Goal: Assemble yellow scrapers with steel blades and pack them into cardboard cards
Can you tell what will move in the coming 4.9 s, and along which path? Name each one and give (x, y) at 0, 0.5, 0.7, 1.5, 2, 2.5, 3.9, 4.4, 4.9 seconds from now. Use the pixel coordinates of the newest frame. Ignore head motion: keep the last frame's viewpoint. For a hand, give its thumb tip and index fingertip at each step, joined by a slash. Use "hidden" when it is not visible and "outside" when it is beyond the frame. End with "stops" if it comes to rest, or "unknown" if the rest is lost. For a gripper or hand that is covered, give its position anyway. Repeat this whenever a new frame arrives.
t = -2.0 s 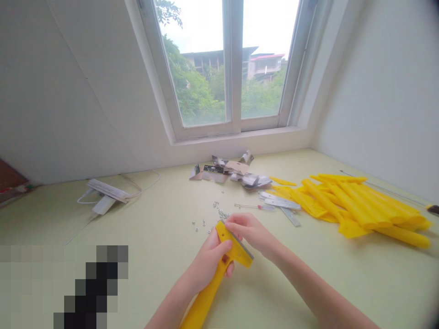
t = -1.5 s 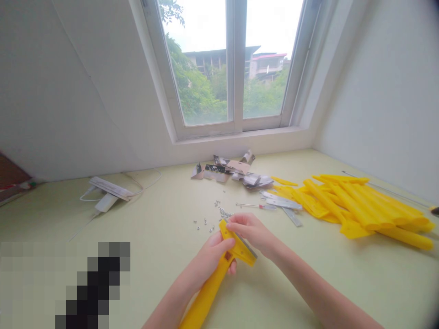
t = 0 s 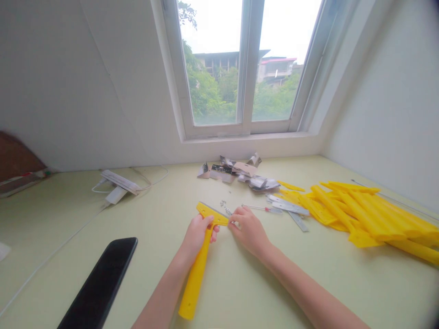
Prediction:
yellow scraper with steel blade: (203, 253) (211, 260) (217, 263) (220, 265) (223, 264) (224, 265) (229, 251) (228, 251) (216, 250)
small silver screw: hidden (235, 213) (227, 221) (232, 227) hidden hidden hidden hidden hidden
left hand: (215, 216)/(217, 222) (226, 226)/(229, 230) (232, 234)/(239, 238) (236, 238)/(243, 242) (237, 240)/(244, 244) (239, 240)/(245, 244) (228, 247)/(235, 224) (227, 247)/(236, 225) unknown
right hand: (233, 222)/(230, 229) (236, 213)/(236, 215) (230, 220)/(229, 222) (235, 228)/(236, 233) (235, 228)/(238, 235) (235, 230)/(239, 236) (239, 222)/(244, 229) (240, 224)/(245, 229) (236, 219)/(234, 228)

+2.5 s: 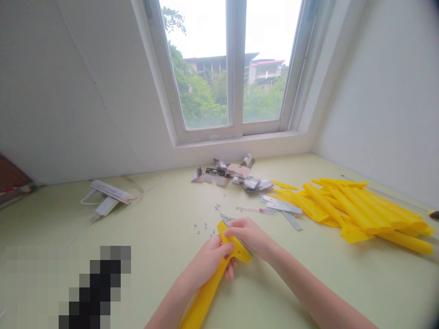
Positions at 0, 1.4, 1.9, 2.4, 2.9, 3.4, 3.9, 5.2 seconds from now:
yellow scraper with steel blade: (218, 272) (223, 258) (222, 258) (210, 257) (204, 260) (206, 260) (200, 257) (191, 253)
left hand: (233, 245)/(239, 249) (222, 253)/(229, 228) (222, 253)/(230, 229) unknown
right hand: (228, 234)/(233, 241) (233, 226)/(237, 233) (233, 228)/(239, 233) (229, 224)/(228, 233) (228, 225)/(227, 232) (228, 232)/(230, 234) (228, 219)/(223, 225) (228, 224)/(225, 230)

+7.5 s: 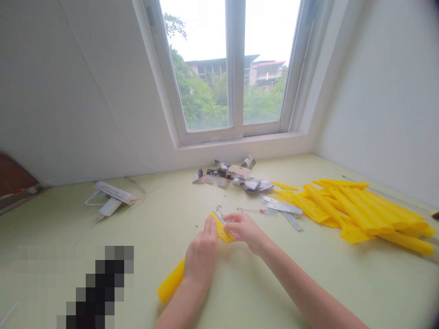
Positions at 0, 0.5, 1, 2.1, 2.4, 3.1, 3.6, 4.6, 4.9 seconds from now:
yellow scraper with steel blade: (198, 253) (199, 252) (201, 252) (205, 249) (209, 242) (211, 242) (211, 241) (204, 243) (203, 247)
left hand: (204, 239)/(214, 219) (207, 239)/(217, 220) (213, 239)/(218, 218) (217, 239)/(224, 222) (215, 243)/(231, 231) (214, 242)/(233, 230) (214, 241)/(234, 228) (215, 230)/(220, 215) (215, 224)/(210, 210)
right hand: (227, 229)/(222, 222) (227, 229)/(230, 231) (228, 228)/(229, 230) (230, 225)/(229, 229) (232, 224)/(232, 226) (233, 222)/(234, 225) (234, 222)/(235, 224) (237, 208)/(232, 211) (242, 222)/(237, 224)

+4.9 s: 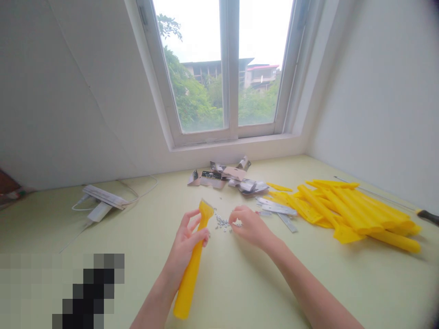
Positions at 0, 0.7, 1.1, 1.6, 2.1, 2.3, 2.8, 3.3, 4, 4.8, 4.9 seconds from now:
yellow scraper with steel blade: (196, 253) (200, 252) (206, 255) (208, 256) (209, 256) (209, 257) (210, 258) (210, 259) (210, 258) (203, 252) (202, 252)
small clear-handled screwdriver: (262, 213) (262, 213) (262, 213) (262, 213) (262, 213) (262, 213) (262, 213) (262, 213) (262, 213) (253, 200) (249, 198)
small silver screw: hidden (232, 212) (231, 209) (220, 213) (218, 217) hidden hidden hidden hidden hidden hidden
left hand: (209, 228)/(204, 213) (209, 229)/(202, 212) (217, 233)/(209, 216) (219, 234)/(211, 218) (220, 234)/(213, 219) (220, 235)/(214, 219) (222, 237)/(215, 220) (222, 237)/(215, 220) (221, 235)/(214, 219) (212, 228)/(204, 214) (212, 227)/(203, 214)
right hand: (237, 224)/(232, 227) (237, 213)/(233, 216) (235, 206)/(232, 207) (225, 213)/(221, 212) (222, 216)/(218, 218) (222, 217)/(218, 218) (223, 217)/(222, 219) (225, 218)/(224, 221) (223, 219)/(221, 222) (258, 205)/(256, 205) (254, 201)/(251, 202)

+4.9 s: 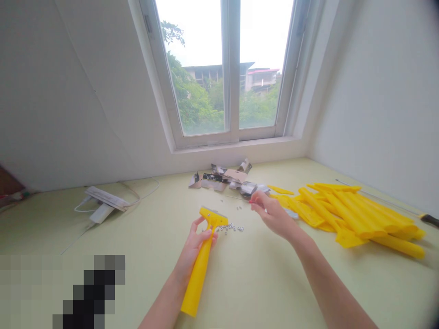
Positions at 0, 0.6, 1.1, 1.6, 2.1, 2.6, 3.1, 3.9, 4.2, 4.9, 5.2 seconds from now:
small clear-handled screwdriver: (250, 201) (243, 211) (240, 211) (238, 211) stops
right hand: (255, 204)/(252, 205) (245, 212)/(244, 214) (242, 213)/(239, 215) (241, 213)/(239, 215) (240, 212)/(240, 217) (240, 214)/(240, 216) (238, 216)/(240, 215) (238, 213)/(244, 217) stops

